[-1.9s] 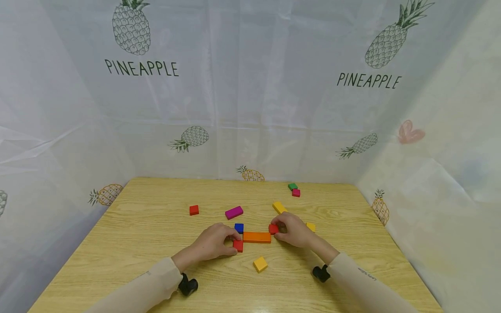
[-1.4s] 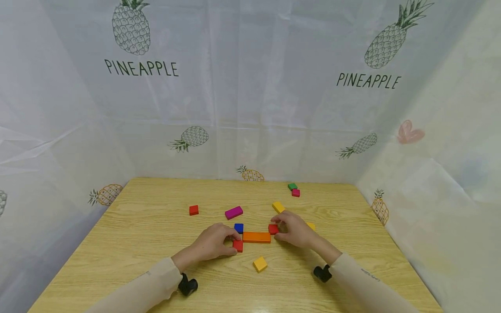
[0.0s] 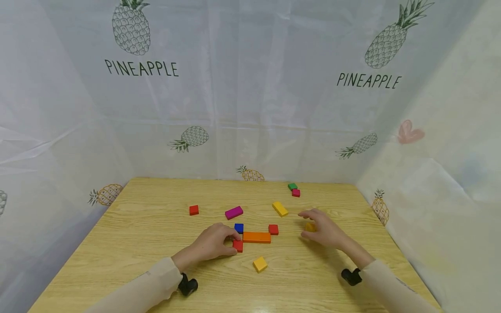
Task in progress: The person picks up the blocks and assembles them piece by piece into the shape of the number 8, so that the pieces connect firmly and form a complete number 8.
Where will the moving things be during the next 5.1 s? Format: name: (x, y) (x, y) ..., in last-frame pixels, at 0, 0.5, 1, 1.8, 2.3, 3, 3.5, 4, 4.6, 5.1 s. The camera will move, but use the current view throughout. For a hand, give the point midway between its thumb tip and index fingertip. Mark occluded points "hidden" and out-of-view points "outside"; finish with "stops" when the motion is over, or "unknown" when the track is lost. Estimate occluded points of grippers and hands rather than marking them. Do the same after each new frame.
yellow square block: (310, 227) (310, 227) (311, 228) (310, 228) (308, 229) (299, 233) (291, 241) (282, 247) (277, 247) (276, 247)
right hand: (303, 227) (310, 230) (312, 232) (312, 233) (310, 233) (301, 238) (292, 246) (283, 250) (278, 252) (277, 252)

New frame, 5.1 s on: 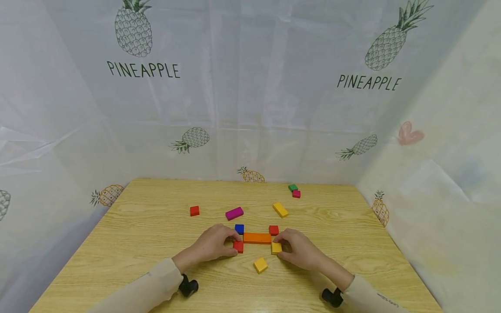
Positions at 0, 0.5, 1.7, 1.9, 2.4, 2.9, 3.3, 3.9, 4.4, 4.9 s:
right hand: (277, 253) (277, 253) (276, 253) (276, 254) (276, 253) (276, 253) (276, 253) (278, 250) (279, 249) (270, 261)

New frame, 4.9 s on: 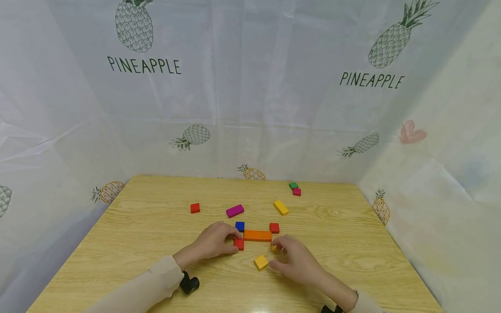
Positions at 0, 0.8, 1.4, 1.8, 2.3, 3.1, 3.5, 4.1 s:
yellow square block: (261, 263) (261, 263) (261, 262) (260, 261) (266, 262) (274, 261) stops
right hand: (270, 259) (261, 270) (261, 271) (262, 270) (268, 270) (277, 268) stops

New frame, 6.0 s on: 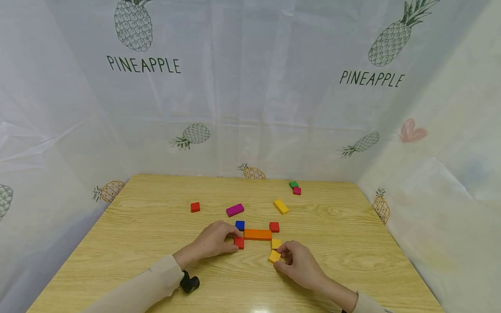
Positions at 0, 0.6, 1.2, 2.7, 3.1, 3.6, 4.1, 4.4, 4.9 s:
red square block: (195, 207) (195, 207) (195, 207) (195, 207) (195, 207) (195, 207) (196, 207) (196, 207) (203, 215)
left hand: (240, 248) (240, 248) (240, 248) (213, 210) (198, 201) (194, 207) (194, 209) (195, 210) (203, 220)

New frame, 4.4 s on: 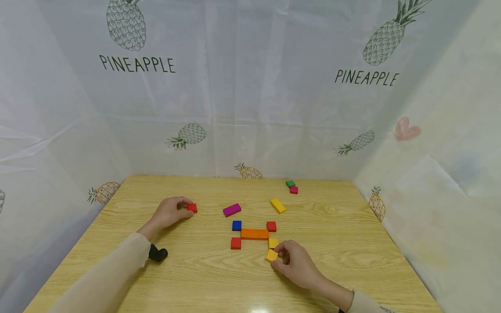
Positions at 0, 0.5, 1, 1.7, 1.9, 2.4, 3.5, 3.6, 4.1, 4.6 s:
red square block: (192, 208) (199, 216) (217, 233) (235, 253) stops
left hand: (191, 211) (199, 220) (218, 237) (236, 260) (238, 263) stops

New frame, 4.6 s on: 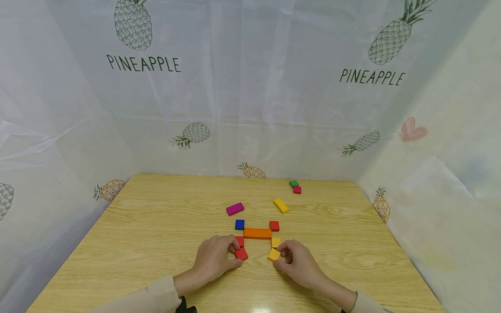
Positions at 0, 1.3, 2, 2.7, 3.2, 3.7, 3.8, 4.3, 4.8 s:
yellow rectangular block: (281, 205) (281, 205) (281, 205) (280, 204) (279, 204) (273, 214) (271, 217) (265, 236) (263, 250)
right hand: (277, 263) (287, 220) (284, 204) (283, 207) (282, 207) (274, 218) (273, 222) (266, 242) (263, 256)

